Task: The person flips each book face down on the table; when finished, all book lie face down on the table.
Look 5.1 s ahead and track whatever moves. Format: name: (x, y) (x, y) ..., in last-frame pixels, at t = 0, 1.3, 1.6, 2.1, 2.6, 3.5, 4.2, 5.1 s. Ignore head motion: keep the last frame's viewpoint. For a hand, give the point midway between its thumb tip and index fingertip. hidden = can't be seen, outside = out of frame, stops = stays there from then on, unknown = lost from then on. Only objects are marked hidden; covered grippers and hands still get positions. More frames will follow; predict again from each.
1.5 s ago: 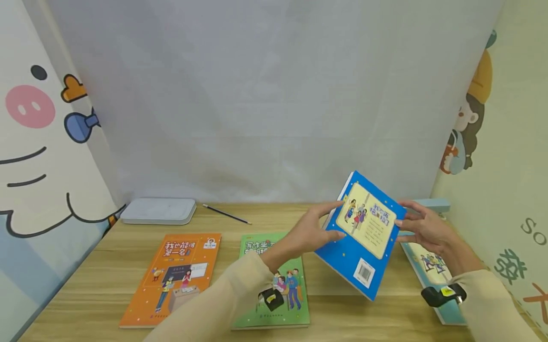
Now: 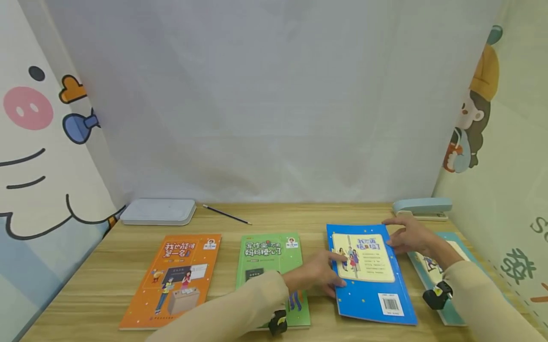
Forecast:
left hand: (339, 267) (338, 268) (328, 252) (298, 249) (272, 282) (267, 311) stops
right hand: (375, 230) (375, 233) (371, 224) (336, 215) (301, 222) (283, 232) (283, 230) (288, 235)

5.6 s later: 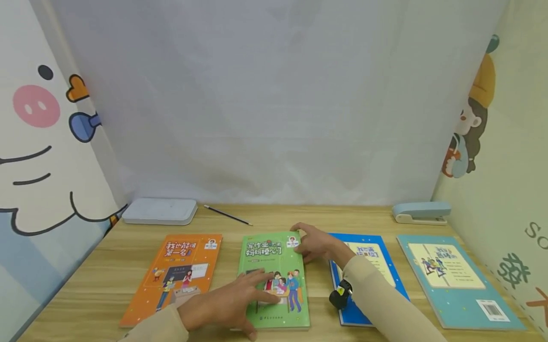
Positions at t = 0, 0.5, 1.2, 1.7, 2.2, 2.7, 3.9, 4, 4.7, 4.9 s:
green book: (271, 277) (271, 274) (275, 260) (276, 244) (272, 230) (273, 227) (282, 226) stops
left hand: (268, 310) (268, 303) (273, 283) (282, 257) (295, 259) (288, 253) (271, 233) (271, 232) (266, 226) (263, 224)
right hand: (288, 236) (289, 230) (295, 214) (299, 203) (301, 194) (302, 193) (301, 191) (301, 190) (301, 185) (302, 183)

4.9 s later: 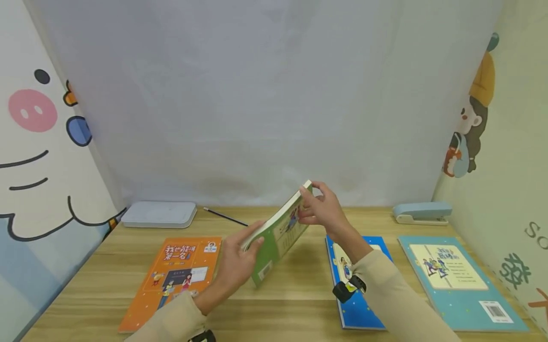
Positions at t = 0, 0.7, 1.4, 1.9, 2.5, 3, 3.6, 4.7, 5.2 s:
green book: (281, 231) (276, 224) (279, 221) (281, 226) (282, 228) (282, 236) (283, 246) (282, 262) (282, 270)
left hand: (263, 226) (254, 216) (253, 213) (255, 216) (253, 215) (253, 219) (256, 235) (258, 259) (259, 270)
right hand: (301, 185) (309, 196) (308, 204) (307, 210) (310, 213) (310, 214) (310, 216) (302, 223) (298, 232)

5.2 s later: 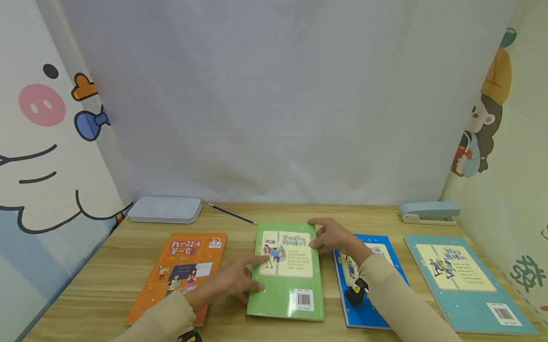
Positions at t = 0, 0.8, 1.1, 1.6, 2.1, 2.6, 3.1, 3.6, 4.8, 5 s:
left hand: (264, 268) (264, 271) (264, 271) (264, 271) (252, 254) (225, 253) (197, 272) (196, 287) (197, 293) (197, 293)
right hand: (303, 230) (303, 234) (304, 234) (306, 235) (303, 225) (274, 220) (259, 221) (239, 222) (220, 227) (217, 228)

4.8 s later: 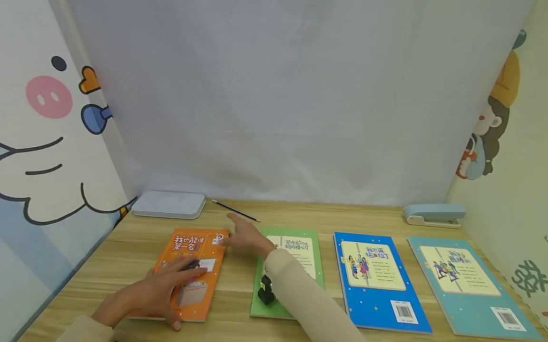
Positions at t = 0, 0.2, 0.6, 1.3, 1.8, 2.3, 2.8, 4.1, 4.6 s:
orange book: (183, 271) (183, 271) (183, 271) (183, 271) (183, 270) (182, 270) (184, 270) (203, 235) (207, 226)
left hand: (200, 289) (200, 289) (200, 290) (200, 291) (200, 290) (200, 290) (199, 290) (212, 258) (219, 248)
right hand: (223, 224) (220, 224) (218, 224) (221, 217) (220, 225) (220, 229) (220, 228) (239, 197) (246, 191)

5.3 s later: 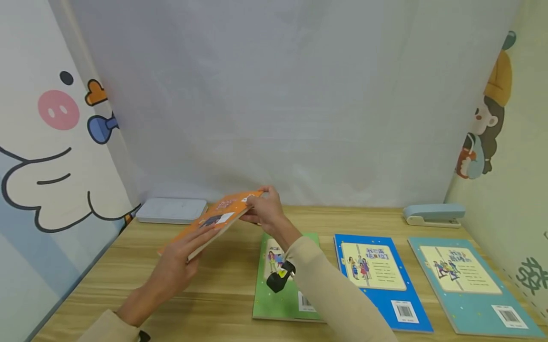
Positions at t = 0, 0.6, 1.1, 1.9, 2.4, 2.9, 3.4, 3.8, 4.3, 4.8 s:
orange book: (214, 222) (219, 221) (221, 219) (219, 206) (221, 207) (218, 208) (222, 209) (226, 211) (227, 213) (228, 215)
left hand: (211, 237) (210, 230) (210, 225) (199, 213) (197, 209) (192, 210) (198, 211) (205, 211) (208, 212) (210, 213)
right hand: (250, 195) (252, 193) (254, 184) (254, 192) (253, 189) (253, 192) (255, 196) (258, 200) (262, 202) (261, 204)

